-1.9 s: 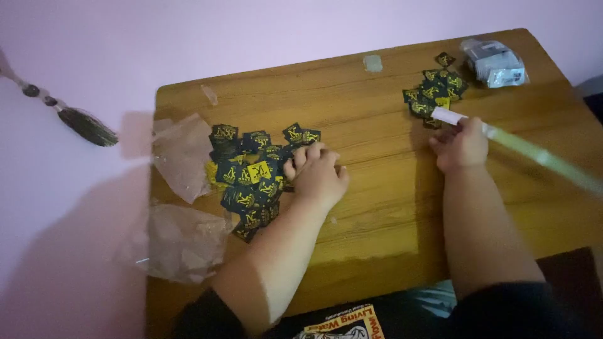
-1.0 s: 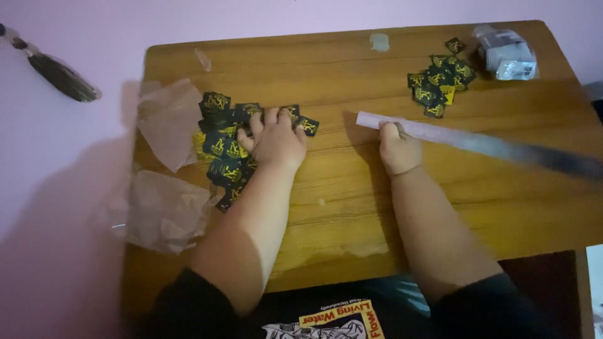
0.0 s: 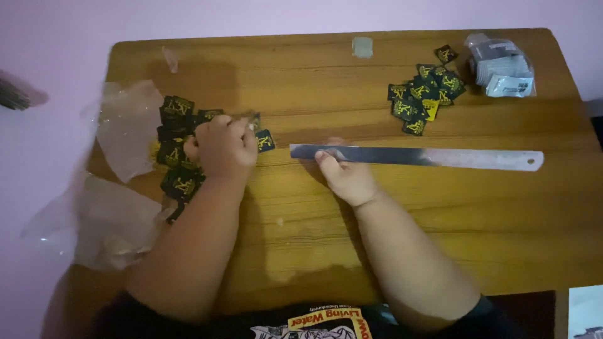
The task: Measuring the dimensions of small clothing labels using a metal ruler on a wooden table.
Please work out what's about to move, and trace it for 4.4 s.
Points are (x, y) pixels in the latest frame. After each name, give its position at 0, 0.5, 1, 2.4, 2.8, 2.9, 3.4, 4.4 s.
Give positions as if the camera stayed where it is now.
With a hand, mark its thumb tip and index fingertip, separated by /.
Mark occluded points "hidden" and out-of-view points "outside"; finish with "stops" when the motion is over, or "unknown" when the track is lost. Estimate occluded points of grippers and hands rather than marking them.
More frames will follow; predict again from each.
metal ruler: (416, 156) (388, 154) (396, 148) (396, 150) (395, 147) (400, 150) (393, 146) (396, 155)
black and yellow clothing label: (253, 122) (289, 144) (296, 149) (302, 139) (303, 149) (302, 149) (300, 154) (303, 141)
left hand: (254, 123)/(248, 121) (281, 148)/(281, 138) (292, 152)/(300, 159) (298, 149)/(297, 143) (290, 146)/(294, 142) stops
right hand: (325, 156)/(325, 161) (315, 153)/(315, 152) (309, 152)/(311, 149) (320, 152)/(318, 164) (316, 151)/(317, 160) (316, 152)/(319, 159) (313, 156)/(315, 155) (319, 155)/(319, 157)

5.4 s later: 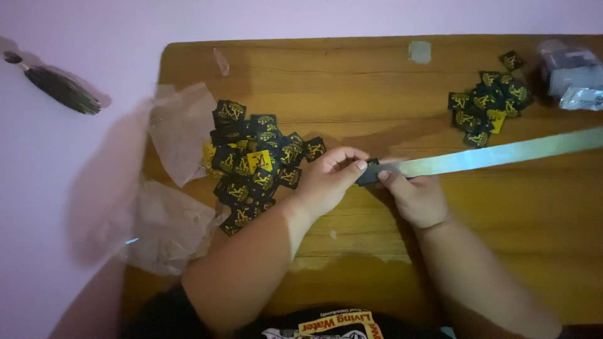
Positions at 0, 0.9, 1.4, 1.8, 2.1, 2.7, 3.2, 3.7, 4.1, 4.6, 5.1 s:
metal ruler: (485, 156) (482, 178) (481, 177) (486, 164) (476, 185) (489, 181) (491, 180) (493, 183) (457, 198) (451, 214) (458, 219)
black and yellow clothing label: (368, 172) (366, 167) (366, 170) (370, 178) (369, 164) (369, 170) (376, 165) (374, 168) (347, 146) (451, 130) hidden
left hand: (359, 166)/(364, 158) (356, 159)/(360, 151) (357, 162)/(360, 152) (365, 169)/(371, 161) (357, 160)/(362, 154) (361, 163)/(366, 156) (364, 165)/(365, 163) (365, 167)/(365, 162) (340, 145)/(335, 146) (362, 180)/(363, 175) (319, 168)/(300, 153)
right hand: (375, 174)/(374, 166) (378, 168)/(380, 170) (378, 172)/(382, 159) (371, 178)/(368, 175) (377, 161)/(378, 162) (384, 170)/(383, 168) (382, 166)/(384, 162) (379, 160)/(380, 158) (432, 162)/(366, 186) (443, 139)/(429, 154) (398, 204)/(411, 173)

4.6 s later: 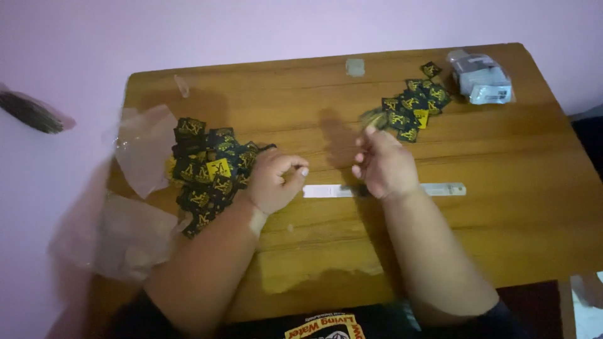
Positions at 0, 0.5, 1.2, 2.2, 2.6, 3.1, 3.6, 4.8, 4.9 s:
metal ruler: (384, 190) (391, 194) (403, 314) (349, 161) (353, 151) (352, 151) (401, 160) (386, 158) (390, 153)
black and yellow clothing label: hidden hidden hidden (243, 137) (276, 144) (280, 146) (301, 161) (309, 165) (309, 166)
left hand: (308, 169)/(308, 164) (271, 163)/(255, 153) (274, 171)/(263, 152) (240, 133)/(238, 129) (273, 149)/(274, 139) (276, 147)/(274, 143) (300, 162)/(301, 160) (304, 159)/(304, 164) (306, 161)/(307, 162)
right hand: (369, 128)/(361, 141) (344, 189)/(354, 162) (382, 336)/(373, 318) (320, 162)/(315, 146) (331, 161)/(325, 143) (295, 225)/(297, 213) (319, 169)/(311, 162) (331, 166)/(336, 153) (328, 162)/(337, 146)

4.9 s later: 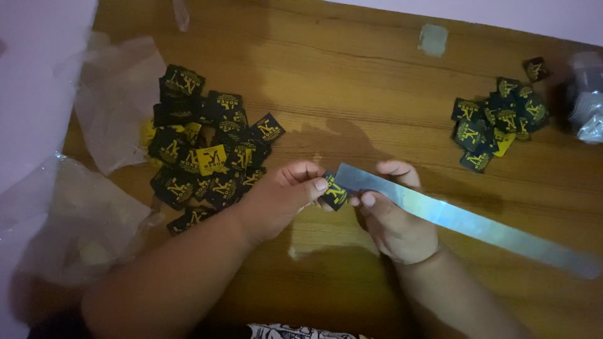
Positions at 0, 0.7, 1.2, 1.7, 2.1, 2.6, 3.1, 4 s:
metal ruler: (464, 223) (459, 216) (460, 218) (467, 221) (468, 211) (451, 215) (457, 216) (450, 217)
black and yellow clothing label: (334, 191) (343, 192) (341, 195) (343, 196) (343, 200) (336, 187) stops
left hand: (331, 184)/(331, 184) (327, 187)/(334, 188) (325, 191)/(334, 180) (327, 192)/(336, 179) (328, 196)/(336, 179) (323, 177)/(325, 168) (326, 186)/(330, 185) (320, 177)/(325, 175)
right hand: (362, 197)/(379, 171) (358, 195)/(369, 177) (352, 197)/(351, 188) (355, 200)/(359, 190) (356, 202)/(355, 187) (362, 194)/(352, 170) (352, 202)/(350, 217) (348, 197)/(341, 192)

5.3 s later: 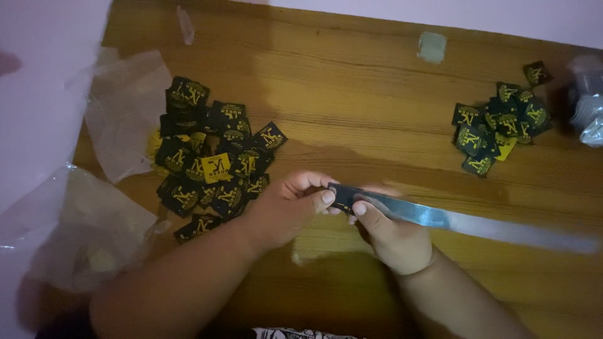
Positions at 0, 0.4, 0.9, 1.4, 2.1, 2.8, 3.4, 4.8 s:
metal ruler: (462, 223) (466, 225) (471, 218) (458, 222) (469, 222) (559, 234) (574, 321) outside
black and yellow clothing label: (342, 200) (342, 200) (336, 214) (342, 190) (338, 202) (458, 150) hidden hidden
black and yellow clothing label: (270, 137) (270, 137) (270, 137) (270, 137) (270, 137) (270, 137) (273, 145) (298, 287)
left hand: (334, 198)/(339, 190) (331, 196)/(336, 187) (332, 196)/(342, 193) (327, 191)/(330, 185) (330, 192)/(337, 184) (330, 207)/(329, 219) (270, 160)/(264, 146) (298, 312)/(294, 274)
right hand: (345, 204)/(345, 197) (356, 208)/(349, 206) (345, 216)/(349, 206) (361, 201)/(354, 219) (355, 204)/(354, 216) (489, 153)/(503, 138) (427, 244)/(419, 229) (340, 318)/(344, 287)

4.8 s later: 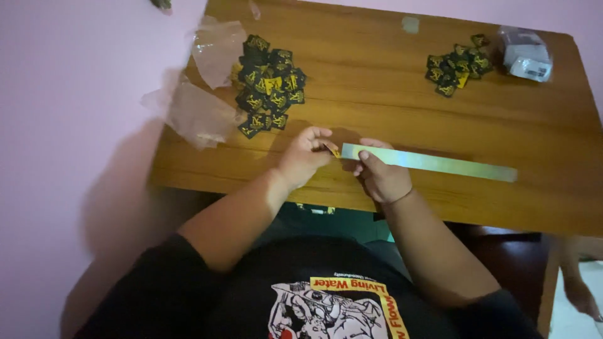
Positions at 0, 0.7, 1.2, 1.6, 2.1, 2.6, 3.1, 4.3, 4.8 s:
metal ruler: (429, 163) (409, 142) (407, 142) (409, 140) (411, 136) (430, 154) (439, 171) (430, 178) (427, 176)
black and yellow clothing label: (331, 149) (300, 106) (301, 119) (314, 116) (333, 113) (346, 152) (343, 152) (349, 159) (347, 161)
left hand: (332, 158)/(330, 132) (295, 114)/(292, 115) (294, 127)/(296, 120) (293, 108)/(297, 112) (331, 120)/(334, 118) (344, 161)/(345, 154) (337, 154)/(339, 144) (341, 159)/(343, 151) (343, 160)/(342, 148)
right hand: (360, 153)/(361, 140) (373, 146)/(370, 136) (375, 148)/(369, 133) (376, 142)/(370, 135) (374, 143)/(369, 134) (362, 151)/(361, 137) (344, 156)/(351, 143) (352, 158)/(351, 163) (355, 163)/(346, 174)

